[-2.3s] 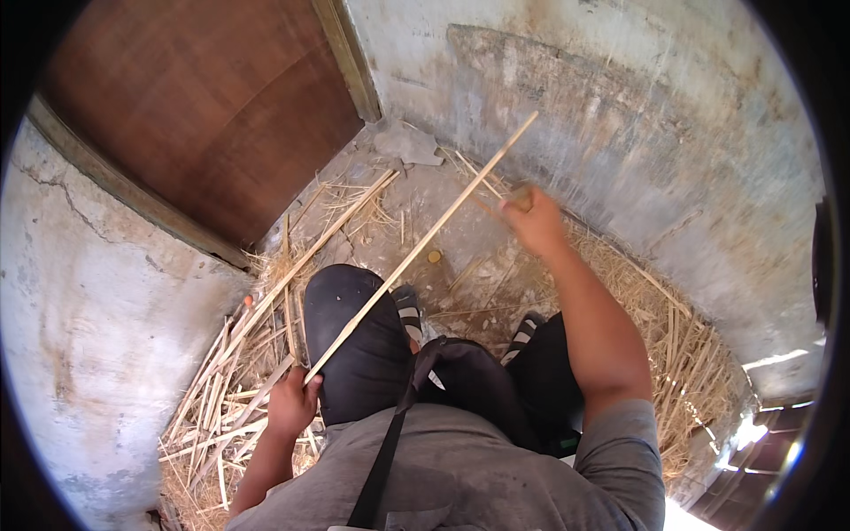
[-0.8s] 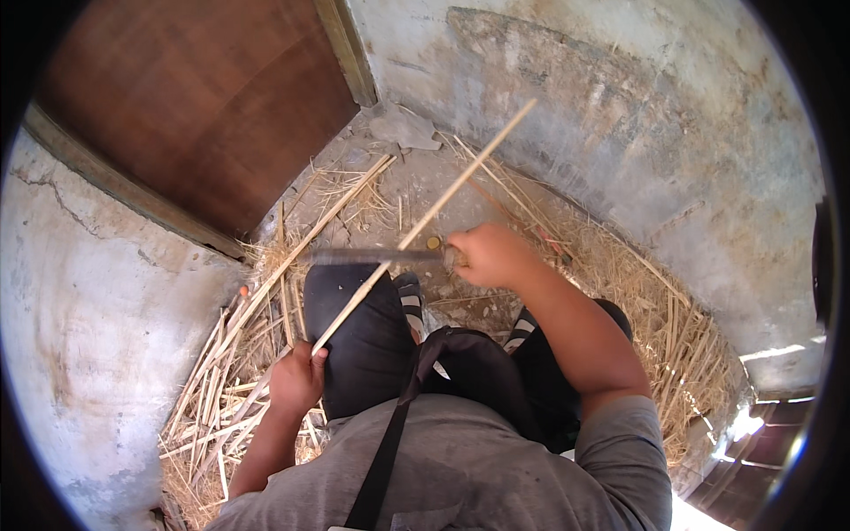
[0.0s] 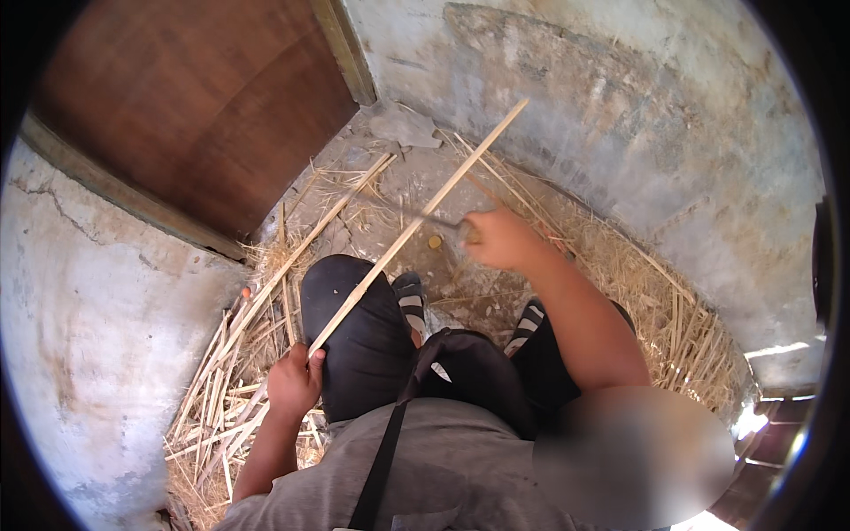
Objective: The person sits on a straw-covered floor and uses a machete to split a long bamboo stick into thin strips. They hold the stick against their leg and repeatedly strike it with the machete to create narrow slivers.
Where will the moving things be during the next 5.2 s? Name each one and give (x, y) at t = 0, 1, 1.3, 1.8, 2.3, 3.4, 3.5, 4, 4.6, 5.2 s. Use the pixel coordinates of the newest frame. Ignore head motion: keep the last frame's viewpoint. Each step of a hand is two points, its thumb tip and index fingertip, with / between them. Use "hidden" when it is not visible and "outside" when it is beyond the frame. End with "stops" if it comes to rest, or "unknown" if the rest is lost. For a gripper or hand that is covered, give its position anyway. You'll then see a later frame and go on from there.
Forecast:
long pale bamboo strip: (396, 248) (396, 251) (397, 255) (393, 248) (394, 251) (400, 265) (403, 268) (386, 243) (389, 251) (401, 256)
machete with wooden handle: (425, 216) (396, 254) (469, 192) (434, 210) (440, 210) (452, 230) (486, 184) (475, 174) (438, 216) (395, 264)
right hand: (469, 249)/(468, 230) (466, 264)/(461, 243) (488, 229)/(490, 214) (470, 251)/(469, 234) (474, 242)/(476, 226) (485, 250)/(485, 233) (500, 227)/(503, 213) (496, 225)/(495, 207) (475, 248)/(474, 229) (465, 266)/(467, 245)

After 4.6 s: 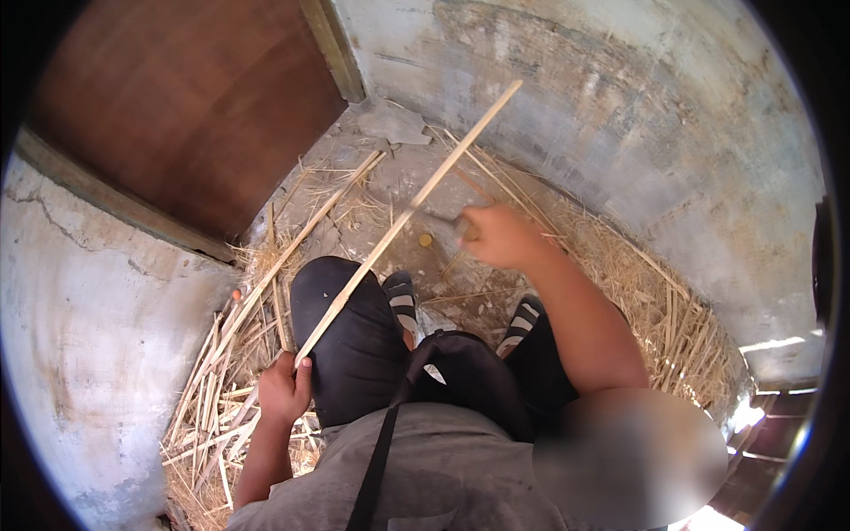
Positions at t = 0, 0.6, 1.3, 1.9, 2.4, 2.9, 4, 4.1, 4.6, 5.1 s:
machete with wooden handle: (428, 215) (385, 265) (476, 171) (438, 209) (436, 211) (425, 217) (389, 260) (475, 185) (459, 199) (442, 214)
left hand: (308, 360)/(296, 369) (311, 356)/(296, 368) (310, 353)/(294, 363) (310, 353)/(296, 367) (306, 353)/(292, 363) (296, 359)/(285, 371) (283, 366)/(272, 379) (282, 364)/(272, 378) (275, 362)/(267, 377) (274, 363)/(264, 376)
right hand: (466, 247)/(465, 228) (457, 266)/(458, 244) (482, 218)/(486, 206) (465, 242)/(468, 225) (470, 240)/(473, 223) (475, 242)/(476, 222) (468, 252)/(468, 232) (489, 226)/(493, 211) (484, 230)/(488, 214) (486, 234)/(485, 217)

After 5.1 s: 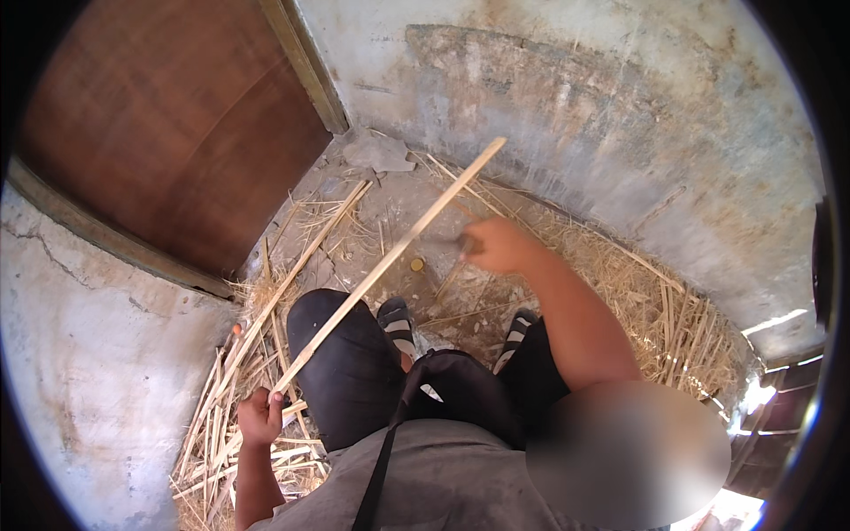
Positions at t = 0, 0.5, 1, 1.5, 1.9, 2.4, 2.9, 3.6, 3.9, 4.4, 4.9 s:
long pale bamboo strip: (364, 287) (363, 288) (362, 285) (367, 282) (363, 278) (362, 281) (373, 277) (369, 268) (376, 284) stops
machete with wooden handle: (425, 239) (448, 220) (431, 235) (420, 242) (401, 246) (500, 156) (383, 259) (415, 224) (376, 287) (374, 281) (388, 276)
left hand: (277, 394)/(269, 407) (271, 396)/(263, 409) (272, 394)/(264, 410) (274, 391)/(266, 406) (273, 389)/(264, 406) (282, 390)/(269, 398) (293, 391)/(288, 388) stops
right hand: (469, 254)/(468, 238) (475, 245)/(475, 231) (470, 255)/(469, 237) (467, 253)/(465, 235) (461, 261)/(457, 239) (498, 199)/(510, 197) (442, 282)/(448, 254) (446, 264)/(446, 248) (441, 291)/(441, 270) stops

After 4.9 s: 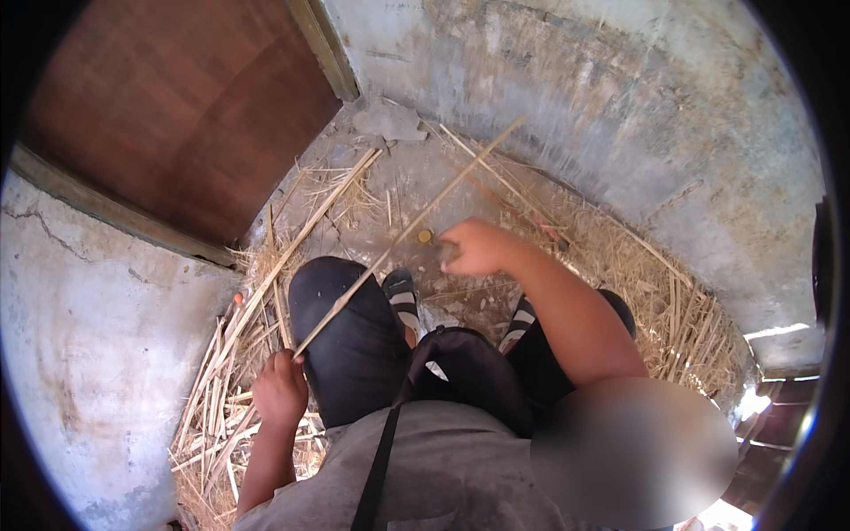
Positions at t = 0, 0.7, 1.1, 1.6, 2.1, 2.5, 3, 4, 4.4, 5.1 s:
machete with wooden handle: (398, 246) (420, 201) (451, 193) (435, 204) (406, 226) (436, 204) (408, 219) (400, 232) (410, 221) (439, 201)
right hand: (449, 267)/(449, 247) (469, 240)/(468, 224) (469, 235)/(473, 219) (462, 245)/(461, 224) (459, 253)/(459, 227) (470, 238)/(468, 220) (461, 251)/(461, 226) (479, 241)/(474, 217) (476, 246)/(476, 222) (480, 241)/(480, 227)

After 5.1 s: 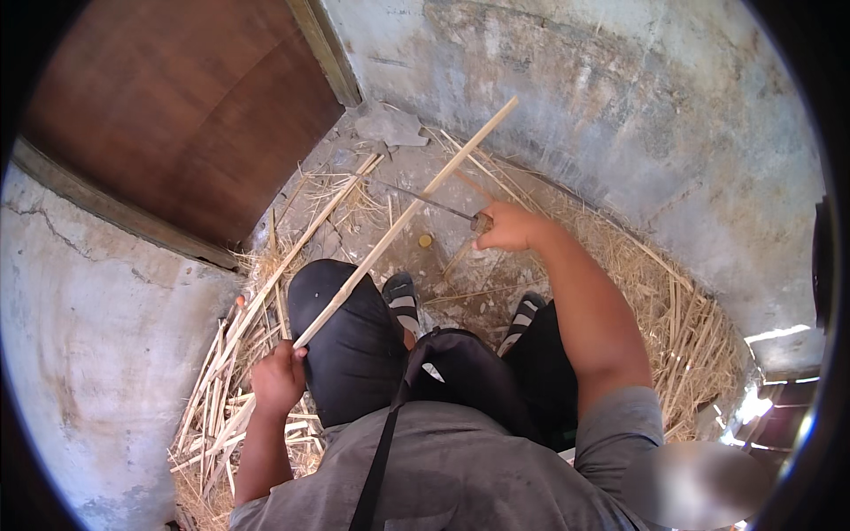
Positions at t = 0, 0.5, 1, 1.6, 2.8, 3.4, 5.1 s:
long pale bamboo strip: (381, 247) (382, 253) (385, 247) (381, 259) (393, 266) (378, 257) (380, 244)
machete with wooden handle: (434, 204) (452, 177) (437, 182) (426, 222) (408, 222) (484, 170) (449, 174)
left hand: (301, 350)/(292, 357) (298, 352)/(288, 358) (298, 350)/(288, 358) (283, 372)/(278, 369) (289, 366)/(282, 375) (288, 362)/(277, 372) (285, 358)/(277, 373)
right hand: (475, 244)/(475, 230) (480, 227)/(483, 213) (479, 227)/(481, 209) (471, 238)/(472, 217) (477, 244)/(482, 223) (498, 225)/(504, 213) (477, 224)/(484, 201)

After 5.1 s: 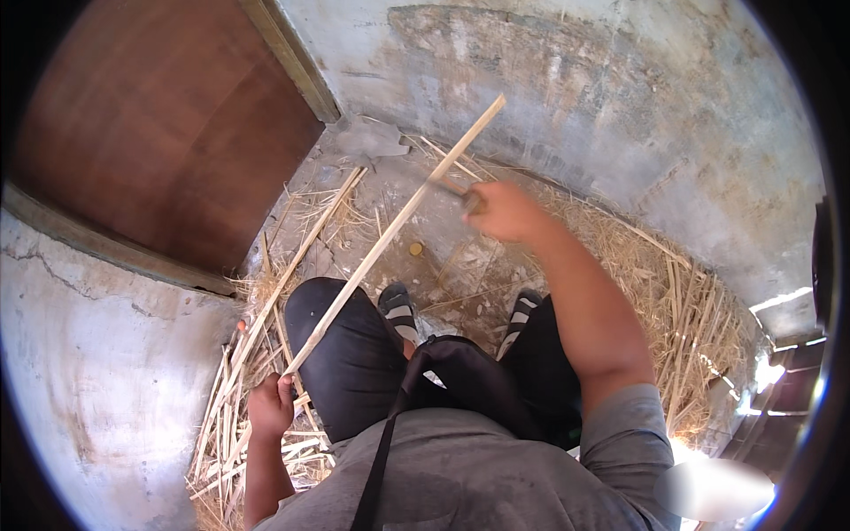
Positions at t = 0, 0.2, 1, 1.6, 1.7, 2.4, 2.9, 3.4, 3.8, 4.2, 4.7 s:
long pale bamboo strip: (372, 258) (372, 270) (376, 265) (376, 266) (375, 267) (377, 266) (375, 265) (377, 266) (375, 263) (373, 265) (363, 241)
machete with wooden handle: (433, 182) (484, 156) (415, 207) (469, 161) (452, 186) (437, 200) (430, 211) (462, 164) (456, 169) (450, 164) (374, 231)
right hand: (465, 229)/(471, 205) (499, 194)/(504, 183) (475, 232)/(477, 208) (489, 212)/(496, 203) (481, 223)/(487, 208) (469, 241)/(467, 225) (466, 238)/(464, 225) (480, 215)/(486, 205) (480, 219)/(484, 207) (476, 221)/(482, 206) (438, 260)/(444, 233)

